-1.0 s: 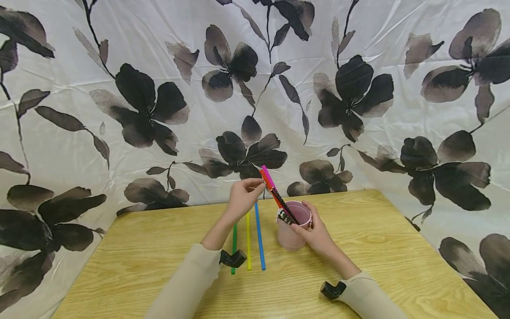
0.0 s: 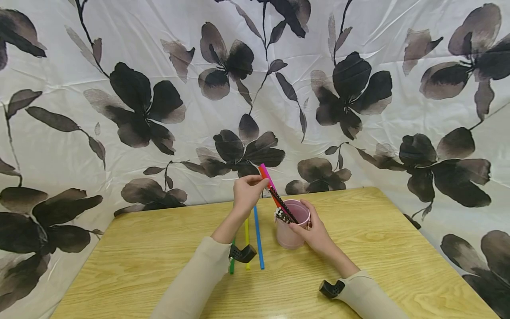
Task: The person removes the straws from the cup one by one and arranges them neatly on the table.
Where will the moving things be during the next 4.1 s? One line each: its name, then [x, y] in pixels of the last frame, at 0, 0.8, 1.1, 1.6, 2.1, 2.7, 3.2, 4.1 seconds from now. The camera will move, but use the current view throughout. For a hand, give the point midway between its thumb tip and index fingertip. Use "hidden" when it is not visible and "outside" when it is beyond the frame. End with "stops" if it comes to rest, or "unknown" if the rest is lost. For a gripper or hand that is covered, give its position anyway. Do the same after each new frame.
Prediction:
red straw: [275, 198] [241, 173] [219, 178] [206, 198] [209, 216] [213, 226] [217, 232] [220, 238]
left hand: [259, 179] [215, 147] [198, 145] [196, 166] [204, 185] [210, 197] [213, 204] [218, 210]

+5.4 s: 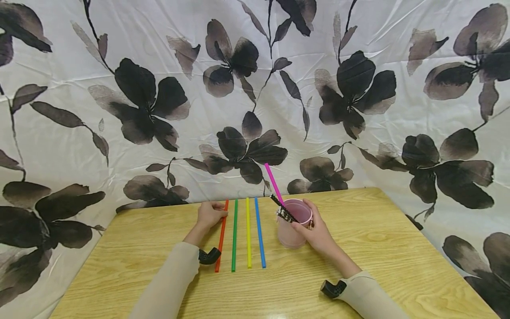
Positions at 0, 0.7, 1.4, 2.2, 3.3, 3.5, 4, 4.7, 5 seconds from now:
pink straw: [280, 195] [280, 195] [280, 195] [280, 195] [280, 195] [279, 195] [278, 194] [253, 163] [224, 150]
left hand: [220, 209] [219, 208] [219, 210] [219, 200] [263, 181] [266, 182] [266, 179] [236, 144] [209, 131]

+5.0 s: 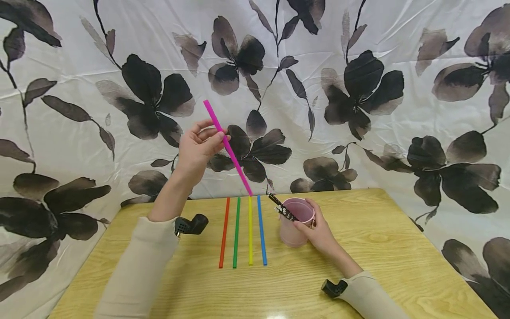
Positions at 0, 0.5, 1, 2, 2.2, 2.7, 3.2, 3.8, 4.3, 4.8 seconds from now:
pink straw: [229, 148] [187, 164] [183, 200] [202, 226] [203, 228] [208, 232] stops
left hand: [214, 129] [183, 138] [185, 170] [201, 200] [203, 202] [208, 207] stops

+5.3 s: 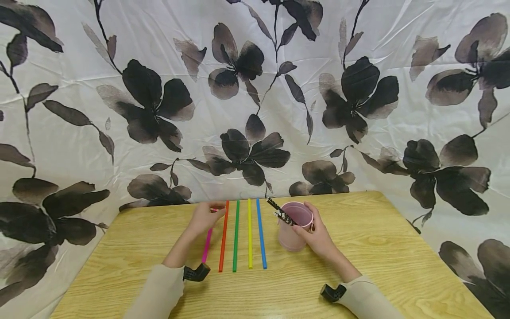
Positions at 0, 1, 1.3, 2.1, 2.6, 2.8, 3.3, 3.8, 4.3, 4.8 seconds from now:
plain black straw: [285, 215] [285, 215] [286, 215] [275, 202] [222, 181] [204, 186] [181, 202] [181, 210] [187, 218] [192, 221]
left hand: [220, 206] [264, 201] [269, 205] [250, 183] [203, 160] [191, 161] [183, 177] [183, 186] [189, 196] [192, 201]

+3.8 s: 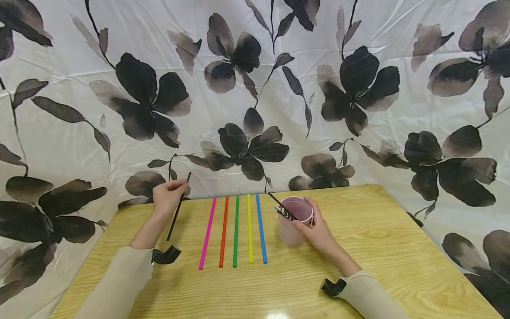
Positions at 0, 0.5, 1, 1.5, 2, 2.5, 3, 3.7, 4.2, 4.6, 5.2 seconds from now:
plain black straw: [179, 206] [186, 214] [191, 217] [195, 218] [195, 221] stops
left hand: [182, 182] [187, 193] [191, 198] [195, 200] [196, 203] [198, 203] [199, 203] [199, 204] [195, 201] [204, 194] [244, 196]

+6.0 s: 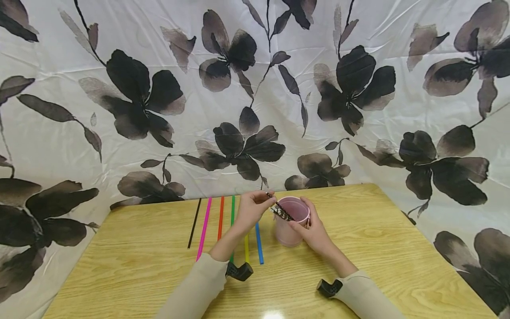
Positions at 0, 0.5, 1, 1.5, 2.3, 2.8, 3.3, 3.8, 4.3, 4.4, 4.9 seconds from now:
black straw with white dots: [281, 208] [278, 204] [261, 180] [218, 155] [188, 180] [178, 199] [180, 210] [180, 214] [181, 218] stops
left hand: [267, 196] [260, 191] [240, 164] [204, 134] [183, 156] [176, 176] [179, 189] [179, 195] [180, 201] stops

